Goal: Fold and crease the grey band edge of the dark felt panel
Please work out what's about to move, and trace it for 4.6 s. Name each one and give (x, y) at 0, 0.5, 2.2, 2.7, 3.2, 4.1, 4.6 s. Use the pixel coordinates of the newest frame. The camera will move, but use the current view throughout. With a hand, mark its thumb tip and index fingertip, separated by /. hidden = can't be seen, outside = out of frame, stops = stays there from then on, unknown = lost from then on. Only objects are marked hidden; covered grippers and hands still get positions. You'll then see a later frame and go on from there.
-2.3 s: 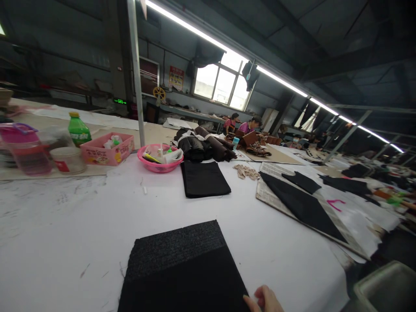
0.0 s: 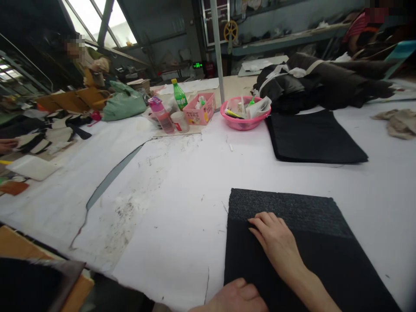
dark felt panel: (302, 276) (301, 268) (293, 276) (297, 280) (293, 263) (285, 245) (285, 245)
left hand: outside (246, 253)/(246, 249) (243, 228)/(241, 228) (243, 229)/(240, 229) (240, 224)/(239, 220) (231, 223)/(236, 221) (231, 223)/(237, 220)
right hand: (254, 225)/(251, 224) (255, 224)/(252, 229) (275, 229)/(285, 231) (339, 236)/(338, 232) (252, 223)/(248, 219) (256, 222)/(244, 219) (256, 222)/(244, 219)

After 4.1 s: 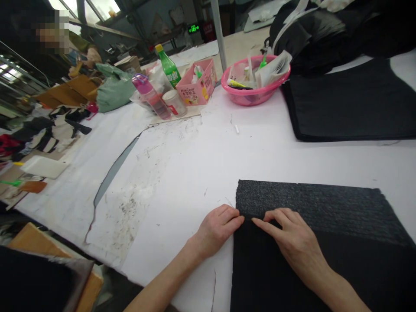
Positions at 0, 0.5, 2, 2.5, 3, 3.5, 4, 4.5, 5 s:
dark felt panel: (318, 277) (319, 278) (330, 290) (335, 300) (335, 296) (333, 297) (336, 298) (334, 299) (334, 301)
left hand: (239, 224)/(244, 221) (239, 224)/(245, 219) (230, 226)/(239, 218) (245, 232)/(253, 221) (246, 232)/(257, 221) (252, 234)/(266, 222) (258, 236)/(272, 224) (265, 237)/(281, 227) (273, 239)/(286, 227)
right hand: (271, 225)/(255, 220) (270, 226)/(254, 219) (268, 227)/(252, 220) (275, 225)/(263, 222) (282, 230)/(265, 223) (292, 230)/(276, 226) (298, 231)/(282, 227) (314, 235)/(295, 229) (315, 234)/(296, 229)

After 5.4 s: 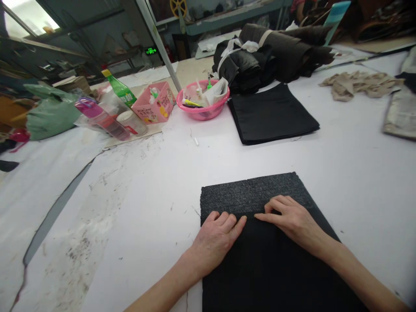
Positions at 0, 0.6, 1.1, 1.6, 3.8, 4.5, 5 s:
dark felt panel: (272, 267) (274, 265) (274, 263) (274, 263) (274, 233) (276, 255) (276, 256)
left hand: (233, 230)/(246, 218) (243, 228)/(253, 217) (249, 227)/(260, 217) (259, 227)/(269, 216) (276, 225)/(286, 217) (278, 225)/(291, 214) (280, 225)/(294, 214)
right hand: (269, 216)/(257, 217) (272, 217)/(259, 217) (285, 215)/(270, 214) (291, 215)/(277, 214) (303, 215)/(294, 214) (309, 214)/(295, 212) (320, 214)/(304, 212)

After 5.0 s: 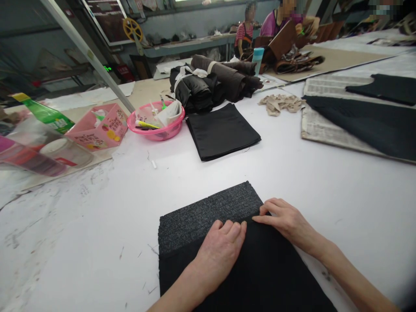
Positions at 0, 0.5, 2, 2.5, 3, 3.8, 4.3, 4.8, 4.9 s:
dark felt panel: (234, 276) (234, 276) (230, 272) (230, 272) (231, 271) (229, 270) (231, 272) (235, 282) (236, 285)
left hand: (237, 239)/(247, 223) (241, 236)/(250, 221) (250, 232)/(259, 218) (251, 232)/(259, 219) (254, 231)/(262, 217) (258, 229)/(265, 217) (258, 233)/(266, 214) (224, 245)/(233, 228) (199, 257)/(212, 238)
right hand: (265, 218)/(254, 219) (266, 218)/(254, 217) (277, 214)/(268, 209) (275, 214)/(268, 216) (276, 216)/(267, 215) (276, 215)/(267, 213) (282, 217)/(270, 212) (282, 222)/(266, 213) (283, 223)/(265, 213)

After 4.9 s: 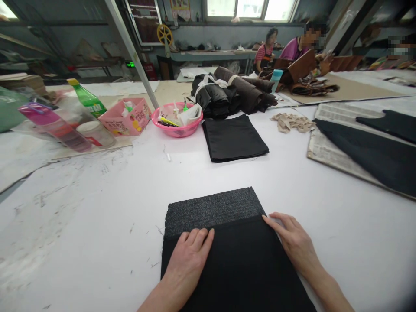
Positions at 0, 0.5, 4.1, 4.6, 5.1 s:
dark felt panel: (231, 273) (227, 274) (119, 238) (110, 238) (110, 238)
left hand: (201, 244)/(214, 230) (169, 258)/(170, 238) (35, 285)/(23, 279) (163, 251)/(167, 239) (178, 246)/(174, 237)
right hand: (280, 228)/(265, 217) (273, 221)/(268, 216) (210, 242)/(214, 229) (183, 235)/(187, 236) (186, 239)/(185, 241)

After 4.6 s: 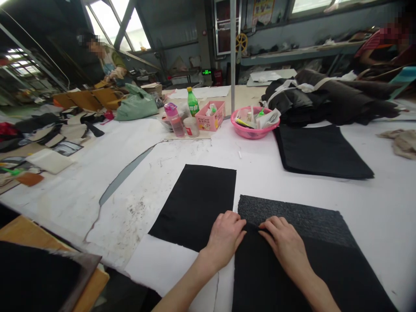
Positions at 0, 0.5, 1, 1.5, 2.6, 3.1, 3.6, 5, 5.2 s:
left hand: (244, 233)/(248, 225) (254, 236)/(253, 226) (251, 230)/(249, 228) (251, 232)/(249, 227) (242, 223)/(245, 224) (243, 225)/(246, 223) (243, 226)/(246, 223) (237, 223)/(239, 222) (242, 227)/(247, 221)
right hand: (262, 228)/(263, 230) (265, 232)/(263, 235) (278, 233)/(287, 234) (342, 244)/(344, 244) (260, 225)/(253, 225) (259, 227)/(251, 224) (259, 227)/(248, 221) stops

